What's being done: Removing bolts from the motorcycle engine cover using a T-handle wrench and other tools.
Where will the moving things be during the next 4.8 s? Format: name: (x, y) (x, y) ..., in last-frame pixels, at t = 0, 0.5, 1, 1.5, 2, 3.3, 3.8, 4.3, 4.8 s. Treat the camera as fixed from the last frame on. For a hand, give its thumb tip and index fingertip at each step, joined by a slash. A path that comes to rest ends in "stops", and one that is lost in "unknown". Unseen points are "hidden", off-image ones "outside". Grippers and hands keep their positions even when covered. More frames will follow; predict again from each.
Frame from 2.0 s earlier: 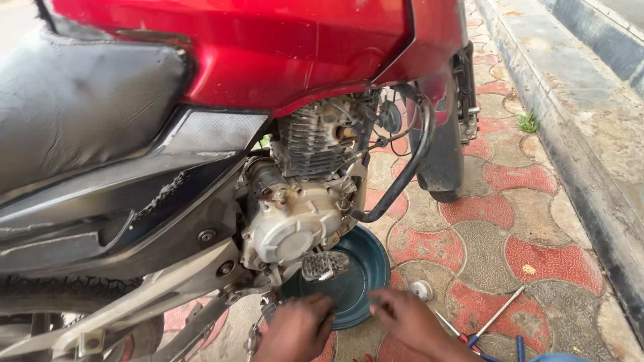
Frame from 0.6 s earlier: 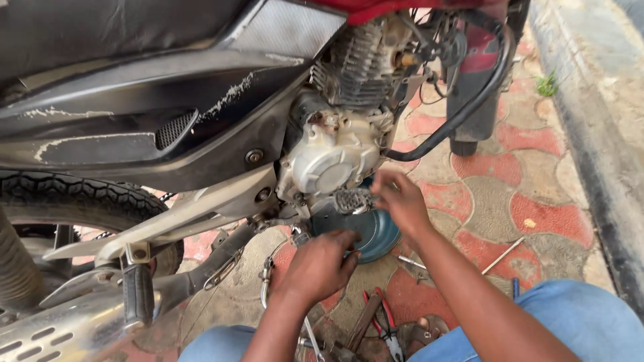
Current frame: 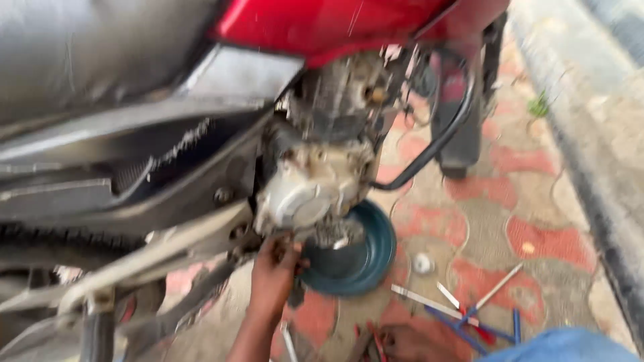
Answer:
blue T-handle socket wrench: (490, 294) (490, 294) (481, 270) (434, 272) outside (333, 320) (305, 340) (284, 357) (303, 290)
left hand: (298, 246)/(294, 234) (287, 226)/(287, 224) (312, 217)/(316, 218) (336, 253)/(345, 260) (307, 274)/(317, 273) (357, 265)/(341, 233) (354, 274)/(342, 232) (355, 280)/(341, 232) (348, 262)/(339, 224)
right hand: (389, 331)/(385, 323) (442, 290)/(445, 292) (478, 273)/(471, 277) (445, 324)/(433, 336) outside/(373, 351) (388, 334)/(384, 314) (380, 329)/(360, 317) outside/(352, 345) (358, 313)/(361, 314)

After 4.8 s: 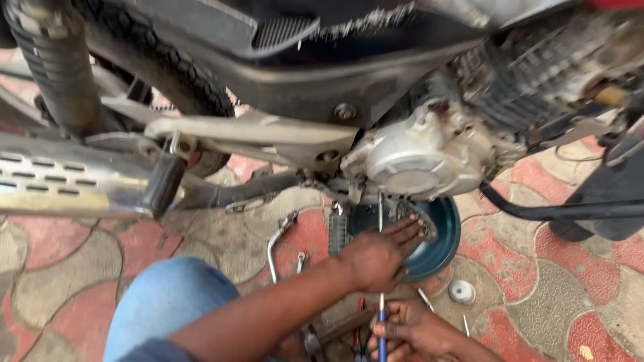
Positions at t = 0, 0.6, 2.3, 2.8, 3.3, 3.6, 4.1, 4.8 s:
blue T-handle socket wrench: (381, 297) (385, 301) (387, 280) (353, 273) (378, 276) (381, 299) (378, 289) (375, 286)
right hand: (377, 327)/(375, 327) (370, 333)/(373, 327) (376, 299)/(368, 294) (354, 296)/(345, 290) (366, 306)/(365, 304) (371, 313)/(365, 312) (365, 314)/(367, 312) (369, 317)/(359, 301)

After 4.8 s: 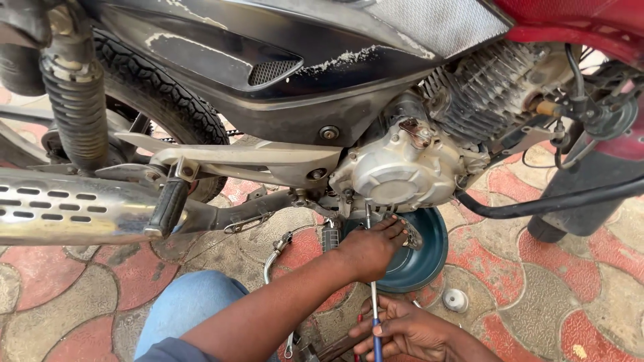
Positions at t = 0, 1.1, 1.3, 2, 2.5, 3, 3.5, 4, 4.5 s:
blue T-handle socket wrench: (373, 292) (373, 298) (371, 299) (378, 315) (421, 295) (417, 295) (409, 290) stops
left hand: (378, 260)/(403, 230) (375, 264)/(404, 235) (375, 266)/(405, 235) (377, 269)/(410, 234) (389, 273)/(416, 239) (415, 279)/(406, 275) (408, 262)/(407, 273) (407, 254)/(407, 266) (402, 246)/(405, 258)
right hand: (370, 321)/(359, 308) (373, 326)/(365, 312) (364, 331)/(366, 318) outside/(388, 355) (425, 326)/(422, 317) (417, 323)/(417, 310) (416, 304)/(416, 307) (406, 320)/(407, 321) (401, 325)/(402, 324)

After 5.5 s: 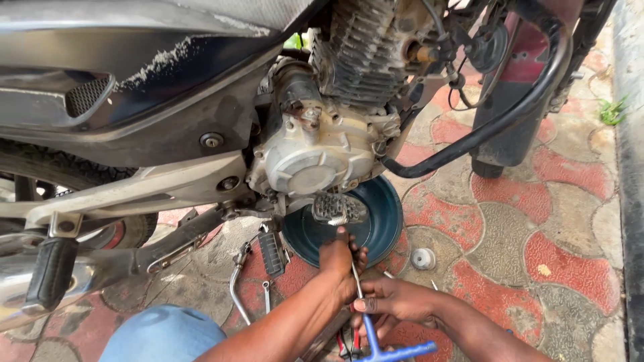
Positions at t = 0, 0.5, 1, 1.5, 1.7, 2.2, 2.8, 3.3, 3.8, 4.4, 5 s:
blue T-handle socket wrench: (357, 282) (355, 275) (356, 274) (401, 266) (404, 263) (411, 264) (393, 259) (400, 252) (415, 246) (421, 249) (412, 251)
left hand: (340, 226)/(350, 238) (335, 230)/(351, 241) (332, 232)/(350, 238) (313, 252)/(277, 248) (307, 256)/(275, 250) (305, 254)/(299, 252) (307, 252)/(315, 251) (316, 247)/(317, 250) (323, 241)/(325, 242) (323, 248)/(325, 251) (333, 247)/(319, 243)
right hand: (355, 306)/(348, 306) (355, 309)/(348, 309) (361, 321)/(364, 316) (412, 304)/(410, 297) (418, 300)/(415, 293) (422, 297)/(420, 290) (400, 299)/(404, 292) (407, 300)/(406, 294) (425, 284)/(419, 278) (426, 286)/(426, 281) (415, 287)/(415, 283)

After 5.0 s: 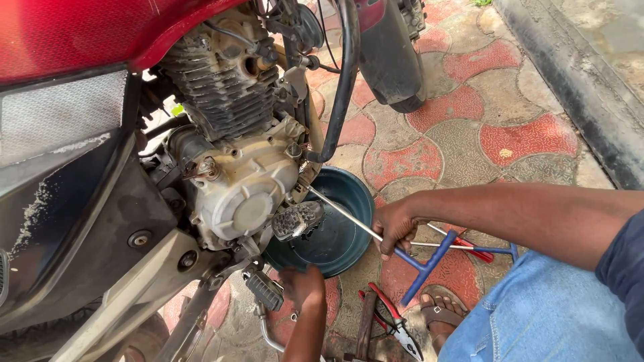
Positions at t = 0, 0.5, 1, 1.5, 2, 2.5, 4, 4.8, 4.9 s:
blue T-handle socket wrench: (367, 229) (374, 232) (373, 238) (386, 229) (387, 217) (365, 208) (349, 197) (344, 198) (342, 197)
left hand: (311, 265)/(300, 269) (349, 215)/(351, 221) (346, 216)/(357, 213) (361, 209)/(370, 209) (353, 196)/(359, 196) (340, 187)/(345, 181) (321, 179)/(339, 178) (318, 177)/(332, 180) (317, 178)/(333, 179)
right hand: (386, 259)/(387, 255) (390, 265)/(395, 256) (395, 267)/(397, 261) (426, 270)/(419, 263) (420, 206)/(414, 238) (404, 241)/(387, 231) (366, 229)/(372, 231) (365, 234)/(381, 225) (354, 227)/(361, 227)

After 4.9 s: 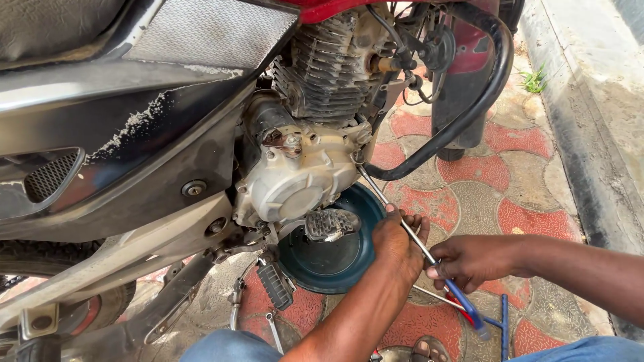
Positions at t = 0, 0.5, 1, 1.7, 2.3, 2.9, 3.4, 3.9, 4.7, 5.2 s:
blue T-handle socket wrench: (415, 237) (415, 239) (415, 242) (415, 242) (419, 245) (421, 249) (416, 250) (449, 268) (455, 236) (444, 224)
left hand: (388, 207)/(404, 213) (385, 208)/(403, 213) (386, 205)/(399, 211) (384, 208)/(399, 212) (386, 210)/(399, 213) (383, 209)/(397, 214) (376, 207)/(396, 212) (368, 243)/(373, 243) (326, 298)/(328, 300) (320, 162)/(286, 139)
right hand: (430, 275)/(431, 276) (427, 277)/(426, 281) (427, 277)/(418, 274) (434, 287)/(446, 283) (430, 287)/(430, 278) (445, 292)/(427, 278) (426, 294)/(428, 290) (473, 308)/(474, 314) (477, 259)/(459, 261) (464, 250)/(448, 251)

